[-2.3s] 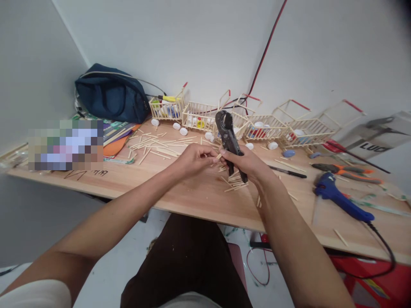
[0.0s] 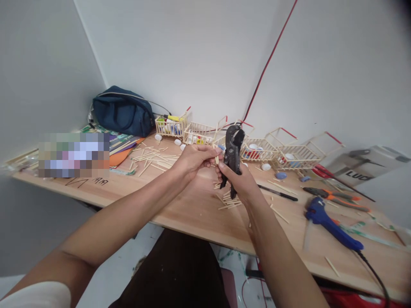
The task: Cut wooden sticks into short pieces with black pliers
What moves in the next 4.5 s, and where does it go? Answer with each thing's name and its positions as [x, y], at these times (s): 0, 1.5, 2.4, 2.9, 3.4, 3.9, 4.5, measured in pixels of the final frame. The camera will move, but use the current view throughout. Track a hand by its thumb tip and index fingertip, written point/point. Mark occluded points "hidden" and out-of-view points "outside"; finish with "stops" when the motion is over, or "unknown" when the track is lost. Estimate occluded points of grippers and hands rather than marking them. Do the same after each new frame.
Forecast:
black pliers: [232, 154] [225, 155] [223, 164] [218, 172] [223, 161] [232, 160] [232, 159]
small bunch of thin wooden sticks: [216, 158] [214, 160] [204, 164] [199, 170] [209, 179] [215, 178] [215, 176]
left hand: [226, 151]/[219, 156] [218, 158]/[216, 160] [213, 163]/[207, 169] [207, 170]/[205, 175] [216, 180]/[214, 184] [215, 178]/[216, 186] [214, 183]/[212, 187]
right hand: [219, 163]/[217, 163] [215, 169]/[218, 172] [217, 171]/[216, 171] [213, 179]/[211, 181] [213, 174]/[217, 174] [220, 171]/[222, 172] [220, 171]/[222, 174]

